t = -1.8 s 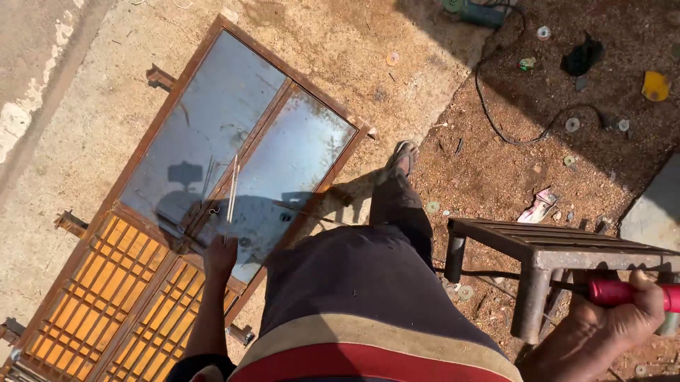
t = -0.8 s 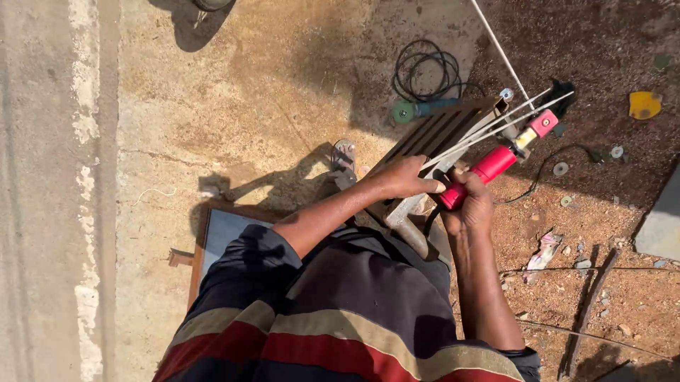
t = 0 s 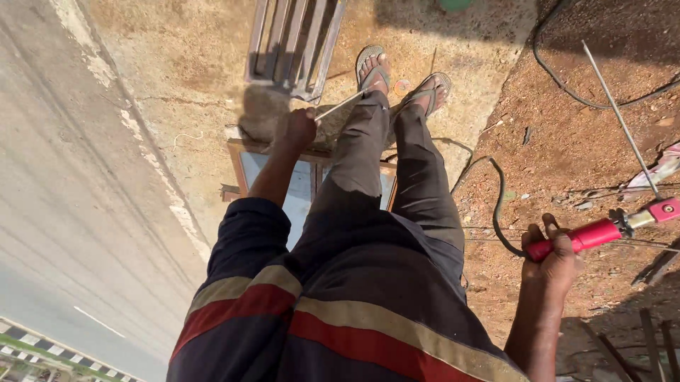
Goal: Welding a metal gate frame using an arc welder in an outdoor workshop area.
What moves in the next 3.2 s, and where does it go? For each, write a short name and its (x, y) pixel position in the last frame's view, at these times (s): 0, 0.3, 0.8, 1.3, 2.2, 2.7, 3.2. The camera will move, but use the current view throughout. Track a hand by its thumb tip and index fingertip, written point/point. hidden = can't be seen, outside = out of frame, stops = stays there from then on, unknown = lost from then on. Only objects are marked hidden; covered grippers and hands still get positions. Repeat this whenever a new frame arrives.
red electrode holder with cable: (595, 233) (594, 302) (389, 310) (294, 275) hidden hidden hidden
bunch of welding rods: (338, 107) (346, 64) (380, 105) (347, 140) (404, 199) (399, 184) (403, 203)
left hand: (315, 120)/(310, 119) (313, 109)/(306, 104) (375, 66)/(369, 59) (351, 121)/(357, 95) (412, 210)/(408, 205) (396, 187)/(402, 185) (396, 198)/(398, 196)
right hand: (548, 230)/(559, 230) (572, 286)/(576, 285) (397, 318)/(393, 312) (301, 280)/(295, 276) unknown

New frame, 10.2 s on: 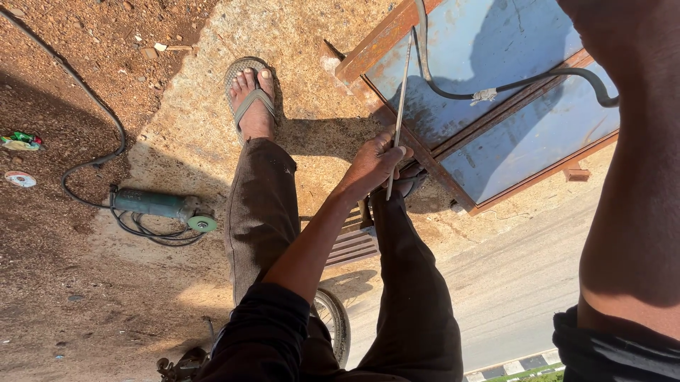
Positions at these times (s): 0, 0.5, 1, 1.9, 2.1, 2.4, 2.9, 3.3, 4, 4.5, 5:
red electrode holder with cable: hidden hidden hidden outside outside outside outside outside outside (575, 8) (574, 14)

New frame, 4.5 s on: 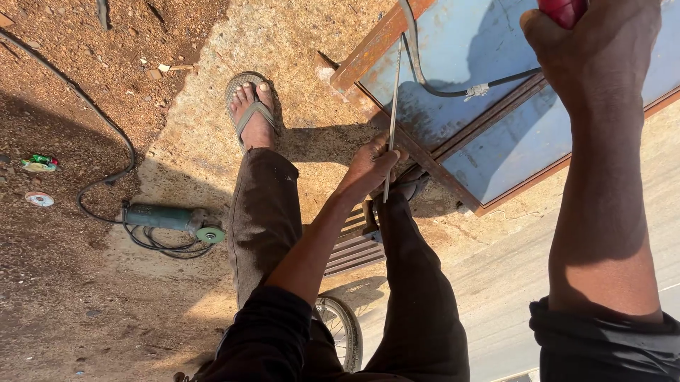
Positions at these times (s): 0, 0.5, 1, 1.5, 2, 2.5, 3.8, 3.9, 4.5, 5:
red electrode holder with cable: (561, 10) (562, 15) (555, 55) (486, 111) (463, 61) (460, 55) (450, 31) (449, 30) (452, 23) (455, 15)
bunch of welding rods: (393, 117) (394, 117) (391, 121) (383, 136) (387, 119) stops
right hand: (545, 31)/(564, 12) (548, 33)/(561, 22) (542, 71)/(554, 67) (484, 106)/(486, 114) (458, 91)/(496, 47) (453, 87)/(492, 36) (449, 73)/(483, 17) (447, 71)/(484, 20) (449, 65)/(487, 15) (452, 54)/outside

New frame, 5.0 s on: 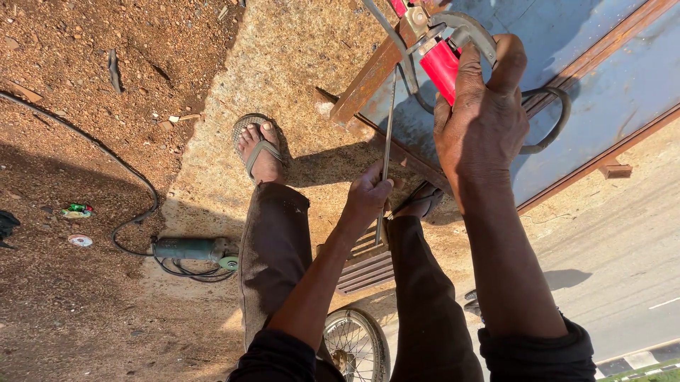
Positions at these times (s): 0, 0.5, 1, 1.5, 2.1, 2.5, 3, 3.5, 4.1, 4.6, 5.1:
right hand: (440, 96)/(474, 44) (444, 101)/(475, 51) (440, 105)/(465, 52) (442, 107)/(471, 49) (440, 109)/(469, 54) (441, 111)/(466, 58) (443, 109)/(469, 57) (448, 101)/(478, 53) (446, 110)/(475, 61) (446, 108)/(476, 55) (446, 104)/(477, 54)

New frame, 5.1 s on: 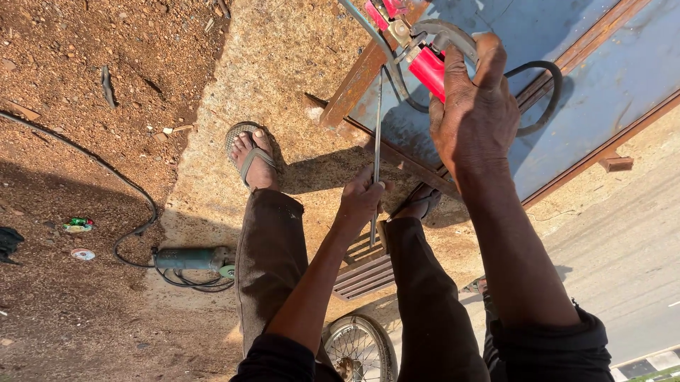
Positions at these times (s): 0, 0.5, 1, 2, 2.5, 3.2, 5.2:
red electrode holder with cable: (425, 65) (425, 62) (427, 60) (430, 55) (435, 54) (505, 250) hidden
bunch of welding rods: (377, 154) (376, 154) (376, 154) (376, 152) (376, 150) (376, 188) hidden
left hand: (381, 185)/(379, 163) (380, 184)/(378, 161) (380, 184)/(377, 160) (380, 183)/(378, 161) (379, 183)/(378, 161) (374, 203)/(375, 194) unknown
right hand: (431, 100)/(456, 49) (432, 96)/(464, 38) (434, 92)/(463, 36) (439, 88)/(457, 39) (441, 86)/(459, 39) (488, 239)/(499, 248) unknown

